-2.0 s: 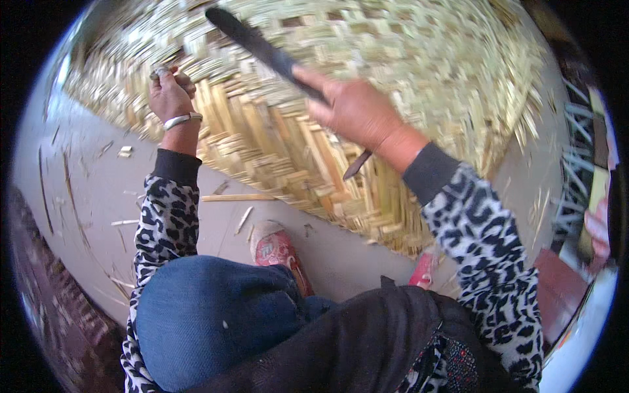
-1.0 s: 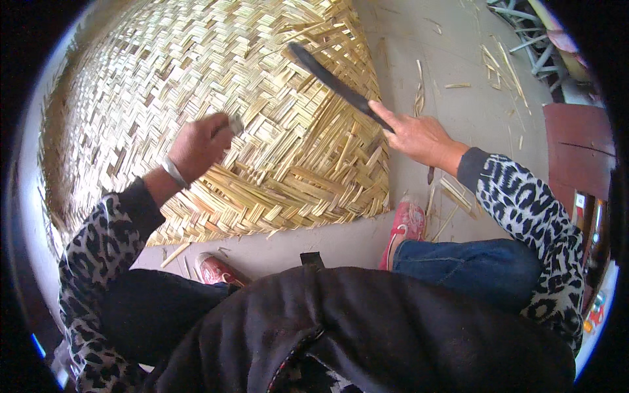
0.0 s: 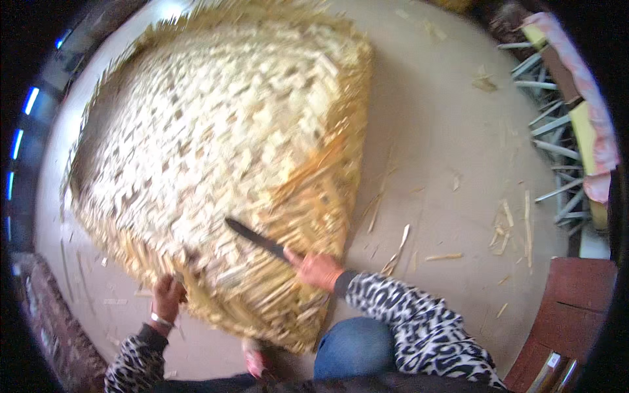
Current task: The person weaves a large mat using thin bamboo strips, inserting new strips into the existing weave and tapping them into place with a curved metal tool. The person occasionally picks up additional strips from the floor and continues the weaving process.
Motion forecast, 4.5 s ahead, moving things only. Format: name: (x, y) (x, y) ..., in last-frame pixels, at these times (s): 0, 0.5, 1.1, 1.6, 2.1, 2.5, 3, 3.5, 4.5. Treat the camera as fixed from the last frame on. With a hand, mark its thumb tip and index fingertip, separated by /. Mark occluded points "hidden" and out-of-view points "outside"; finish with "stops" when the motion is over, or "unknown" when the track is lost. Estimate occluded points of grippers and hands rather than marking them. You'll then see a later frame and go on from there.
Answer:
curved metal weaving blade: (267, 245) (283, 253) (283, 233) (246, 268) (197, 320) (207, 285) (205, 281) (206, 276) (205, 275)
left hand: (178, 276)/(181, 280) (261, 224)/(265, 229) (156, 206)/(161, 206) (189, 255)/(192, 258) (193, 265)/(192, 271) (197, 265)/(199, 269) (191, 263)/(195, 264) (196, 268)/(196, 275) (198, 273)/(198, 277)
right hand: (299, 269)/(287, 246) (306, 279)/(291, 248) (319, 265)/(300, 236) (275, 298)/(264, 274) (233, 348)/(217, 328) (225, 306)/(226, 291) (218, 301)/(221, 290) (219, 295)/(219, 283) (219, 295)/(220, 284)

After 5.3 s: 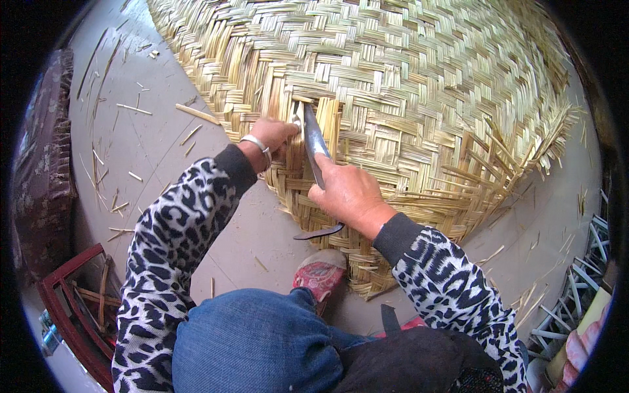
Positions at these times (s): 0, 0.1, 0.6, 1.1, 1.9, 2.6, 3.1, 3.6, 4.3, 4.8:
curved metal weaving blade: (316, 147) (316, 147) (322, 155) (356, 174) (330, 174) (324, 159) stops
left hand: (299, 128)/(297, 136) (300, 118)/(294, 129) (292, 139)/(281, 136) (309, 122)/(311, 116) (298, 132)/(300, 135) (301, 138)/(300, 146) (310, 136)/(296, 142) (314, 132)/(304, 131) (314, 144)/(312, 157) (311, 131)/(302, 139)
right hand: (319, 188)/(323, 167) (320, 187)/(324, 166) (330, 201)/(332, 179) (390, 253)/(375, 205) (349, 221)/(347, 195) (326, 198)/(330, 173) stops

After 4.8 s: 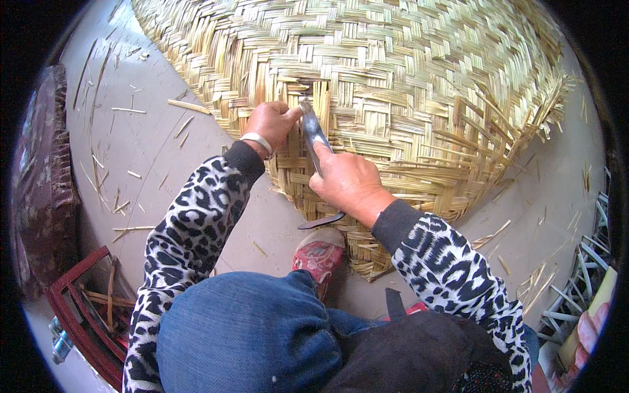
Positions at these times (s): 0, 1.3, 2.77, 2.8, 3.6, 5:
curved metal weaving blade: (313, 134) (310, 195) (326, 150) (326, 149) (358, 186) (404, 213)
left hand: (300, 111)/(292, 120) (308, 127)/(304, 133) (303, 143)/(299, 152) (303, 146)/(298, 155) (311, 136)/(292, 132) (335, 160)/(337, 170)
right hand: (321, 175)/(322, 151) (338, 254)/(326, 213) (330, 190)/(332, 164) (331, 190)/(333, 166) (379, 245)/(374, 214) (442, 261)/(430, 230)

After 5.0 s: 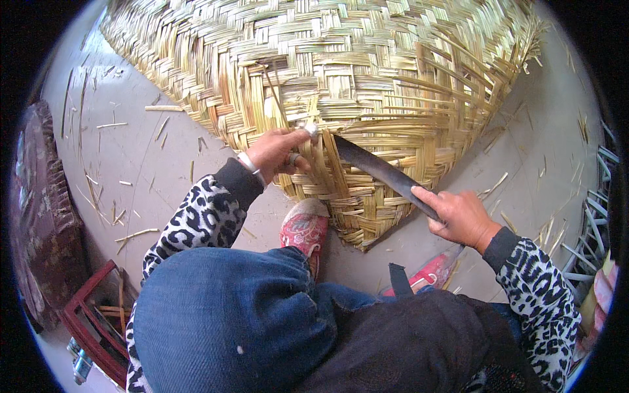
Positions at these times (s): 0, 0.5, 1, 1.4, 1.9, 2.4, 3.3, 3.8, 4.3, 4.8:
curved metal weaving blade: (386, 173) (400, 174) (389, 148) (382, 144) (379, 142) (301, 172) (314, 145) (308, 136) (331, 150) (336, 161)
left hand: (304, 129)/(309, 140) (299, 129)/(312, 140) (315, 141)/(317, 150) (321, 162)/(329, 161) (294, 132)/(296, 132) (295, 133)/(292, 134) (283, 117)/(288, 122) (286, 121)/(288, 129) (287, 135)/(276, 132) (297, 119)/(298, 112)
right hand: (436, 219)/(416, 187) (451, 225)/(434, 193) (423, 200)/(412, 165) (417, 190)/(403, 157) (410, 191)/(398, 155) (350, 231)/(327, 191) (336, 196)/(334, 169) (320, 179)/(319, 152) (359, 197)/(348, 168) (377, 233)/(360, 193)

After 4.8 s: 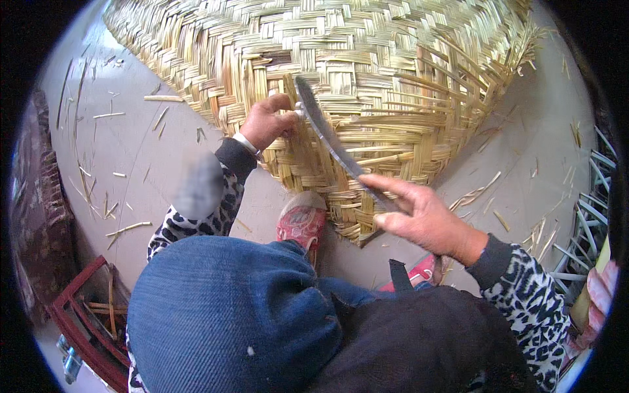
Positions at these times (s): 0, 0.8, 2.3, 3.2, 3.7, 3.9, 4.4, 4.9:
curved metal weaving blade: (339, 150) (335, 162) (360, 174) (344, 164) (344, 167) (342, 158) (355, 166) (404, 182)
left hand: (299, 112)/(298, 106) (297, 126)/(300, 130) (319, 140)/(315, 124) (308, 141)/(310, 146) (317, 145)/(317, 153) (318, 135)/(316, 144) (322, 149)/(311, 147) (327, 137)/(319, 129)
right hand: (379, 221)/(361, 182) (361, 213)/(356, 184) (410, 240)/(387, 201) (370, 222)/(367, 192) (357, 213)/(356, 180) (357, 201)/(353, 167) (382, 218)/(372, 180) (438, 242)/(429, 206)

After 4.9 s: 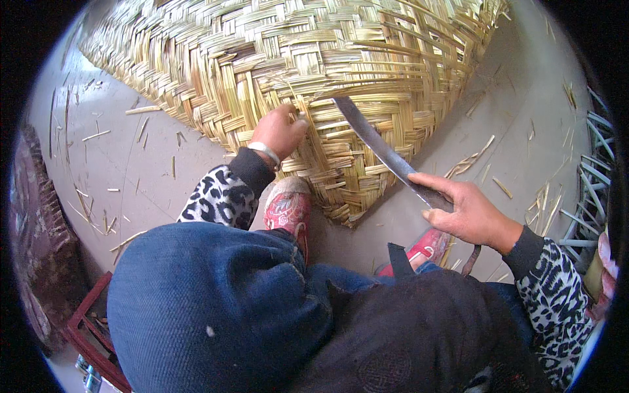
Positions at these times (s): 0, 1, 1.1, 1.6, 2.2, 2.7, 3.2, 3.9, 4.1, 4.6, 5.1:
curved metal weaving blade: (384, 153) (385, 156) (382, 155) (378, 152) (375, 142) (338, 80) (322, 75) stops
left hand: (302, 121)/(295, 113) (310, 147)/(304, 144) (310, 146)/(306, 143) (312, 147)/(310, 142) (311, 140)/(306, 143) (304, 151)/(306, 146) (305, 148)/(304, 145) (295, 126)/(299, 117) (310, 137)/(313, 128) (314, 147)/(315, 146) (310, 130)/(302, 139)
right hand: (429, 213)/(415, 176) (424, 205)/(410, 172) (423, 204)/(408, 170) (420, 203)/(403, 169) (417, 194)/(400, 159) (375, 128)/(370, 102) (314, 141)/(315, 136) (318, 132)/(317, 124) (316, 137)/(310, 129) (321, 123)/(323, 113) (376, 124)/(363, 97)

